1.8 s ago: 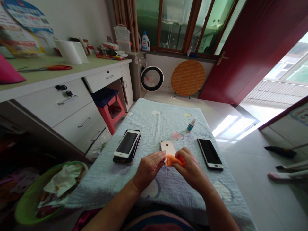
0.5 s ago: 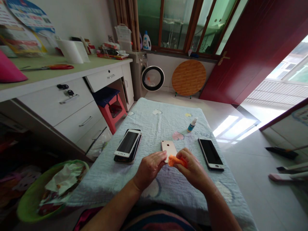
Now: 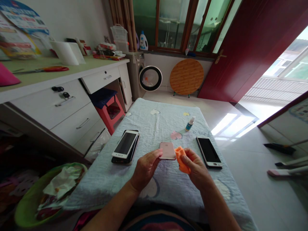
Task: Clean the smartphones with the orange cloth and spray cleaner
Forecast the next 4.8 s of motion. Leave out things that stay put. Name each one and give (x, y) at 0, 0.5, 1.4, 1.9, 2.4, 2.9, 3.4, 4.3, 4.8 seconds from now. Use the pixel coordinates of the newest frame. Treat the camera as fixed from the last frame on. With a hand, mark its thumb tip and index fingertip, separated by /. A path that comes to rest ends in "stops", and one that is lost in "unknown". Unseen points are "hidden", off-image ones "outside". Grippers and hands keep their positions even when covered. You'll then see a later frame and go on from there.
orange cloth: (182, 160) (174, 157) (162, 153) (172, 143) (173, 140) (168, 145) (176, 138) (174, 141) (175, 138)
left hand: (159, 160)/(164, 153) (160, 160)/(162, 152) (159, 159)/(160, 160) (159, 160)/(159, 163) (161, 160)/(163, 160) (160, 159)/(160, 164) (159, 158)/(159, 161) (155, 152)/(157, 152) (156, 154)/(159, 151)
right hand: (182, 155)/(181, 156) (174, 151)/(174, 153) (161, 152)/(159, 152) (170, 139)/(169, 139) (170, 138)/(170, 138) (166, 144)/(165, 145) (175, 134)/(174, 136) (175, 141)/(171, 144) (177, 136)/(174, 134)

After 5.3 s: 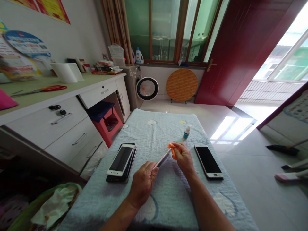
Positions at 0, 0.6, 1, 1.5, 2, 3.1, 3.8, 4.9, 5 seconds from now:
orange cloth: (173, 150) (172, 153) (171, 151) (172, 155) (177, 154) (168, 155) (167, 167) (168, 160) (167, 166)
left hand: (158, 167)/(160, 168) (155, 159)/(158, 162) (154, 160)/(157, 161) (154, 161)/(156, 162) (155, 160)/(154, 159) (160, 183)/(163, 164) (159, 179)/(158, 173) (157, 177)/(154, 169) (157, 177)/(154, 169)
right hand: (174, 147)/(171, 144) (172, 149)/(167, 149) (173, 148)/(168, 145) (172, 154)/(168, 156) (178, 151)/(175, 150) (170, 153)/(167, 151) (168, 165)/(165, 163) (166, 155)/(166, 155) (166, 162)/(165, 162)

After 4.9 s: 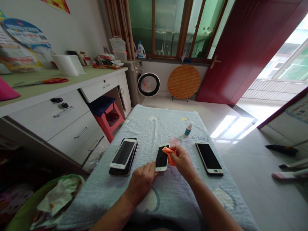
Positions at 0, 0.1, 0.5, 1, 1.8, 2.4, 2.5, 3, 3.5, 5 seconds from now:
orange cloth: (169, 155) (169, 161) (168, 176) (173, 163) (166, 145) (161, 167) (161, 169) (164, 143) (155, 160) (164, 152)
left hand: (158, 171)/(155, 164) (158, 171)/(155, 163) (159, 172)/(156, 171) (160, 170)/(158, 162) (161, 173)/(158, 167) (161, 172)/(158, 166) (161, 173)/(159, 165) (159, 173)/(159, 166) (158, 171)/(154, 154) (160, 173)/(160, 160)
right hand: (168, 151)/(168, 151) (168, 157)/(167, 158) (168, 175)/(165, 174) (172, 158)/(171, 158) (169, 145)/(165, 145) (163, 171)/(160, 175) (164, 172)/(160, 174) (167, 142)/(163, 140) (157, 161)/(154, 164) (167, 150)/(164, 151)

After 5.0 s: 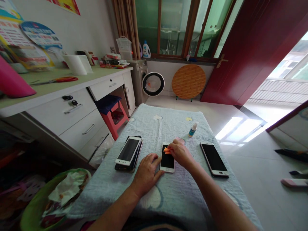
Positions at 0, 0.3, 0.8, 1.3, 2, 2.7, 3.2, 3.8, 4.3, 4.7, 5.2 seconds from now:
orange cloth: (167, 151) (165, 144) (164, 167) (181, 152) (183, 154) (182, 157) (184, 155) (184, 155) (191, 153) stops
rose-gold iPhone with white front: (167, 158) (167, 158) (167, 156) (168, 157) (169, 157) (167, 152) (165, 151) (165, 151) (168, 150) (171, 151) (175, 151)
left hand: (164, 171)/(164, 159) (163, 171)/(164, 159) (163, 170)/(161, 160) (167, 172)/(162, 159) (175, 172)/(163, 151) (167, 166)/(160, 144) (166, 164)/(156, 143) (168, 165)/(157, 143) (174, 165)/(156, 144) (173, 167)/(163, 150) (176, 172)/(168, 153)
right hand: (171, 149)/(168, 150) (168, 142)/(165, 143) (166, 167)/(163, 171) (181, 152)/(180, 152) (186, 158)/(182, 151) (187, 155)/(187, 153) (183, 156)/(183, 156) (187, 151)/(186, 148) (173, 156)/(175, 146) (167, 161)/(176, 144) (171, 159)/(175, 147)

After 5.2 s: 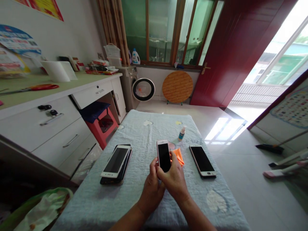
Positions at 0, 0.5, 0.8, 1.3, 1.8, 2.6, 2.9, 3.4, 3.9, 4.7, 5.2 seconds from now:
orange cloth: (178, 157) (178, 157) (178, 157) (178, 157) (178, 157) (172, 158) (171, 158) (171, 160) (171, 159) (177, 154) (172, 158)
rose-gold iPhone with white front: (164, 157) (197, 154) (201, 157) stops
white smartphone: (116, 161) (116, 161) (116, 161) (116, 161) (116, 161) (116, 161) (118, 160) (119, 160) (129, 157) (160, 167) (161, 168)
left hand: (165, 178)/(158, 159) (162, 177)/(160, 161) (162, 177)/(161, 161) (162, 177)/(162, 162) (163, 177)/(165, 165) (150, 168)/(152, 156) (120, 163)/(110, 151) (118, 165)/(111, 151) (128, 165)/(123, 143) (151, 177)/(157, 150) (146, 163)/(149, 149)
right hand: (160, 165)/(164, 153) (195, 159)/(203, 148) (199, 160)/(208, 153) (199, 160)/(209, 154) (189, 157)/(191, 149) (172, 156)/(172, 152) (172, 161)/(172, 155) (171, 163)/(171, 154) (173, 160)/(170, 160) (176, 153)/(174, 155) (172, 159)/(169, 160)

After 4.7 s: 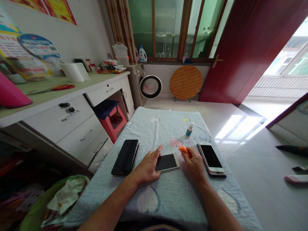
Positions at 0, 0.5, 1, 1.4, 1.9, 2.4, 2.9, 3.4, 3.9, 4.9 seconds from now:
orange cloth: (184, 151) (178, 154) (174, 161) (170, 156) (167, 160) (162, 169) (166, 150) (160, 167) (159, 158) (161, 152)
left hand: (158, 172)/(164, 146) (153, 158)/(156, 145) (169, 186)/(163, 146) (168, 177)/(160, 150) (171, 177)/(162, 153) (170, 175)/(161, 152) (169, 178)/(160, 152) (169, 174)/(155, 149) (168, 175)/(154, 150) (168, 172)/(160, 154)
right hand: (183, 150)/(181, 152) (178, 156)/(176, 156) (174, 162)/(173, 165) (172, 157)/(174, 158) (169, 161)/(165, 157) (166, 172)/(162, 175) (170, 148)/(165, 148) (161, 167)/(158, 171) (161, 156)/(158, 159) (163, 151)/(161, 154)

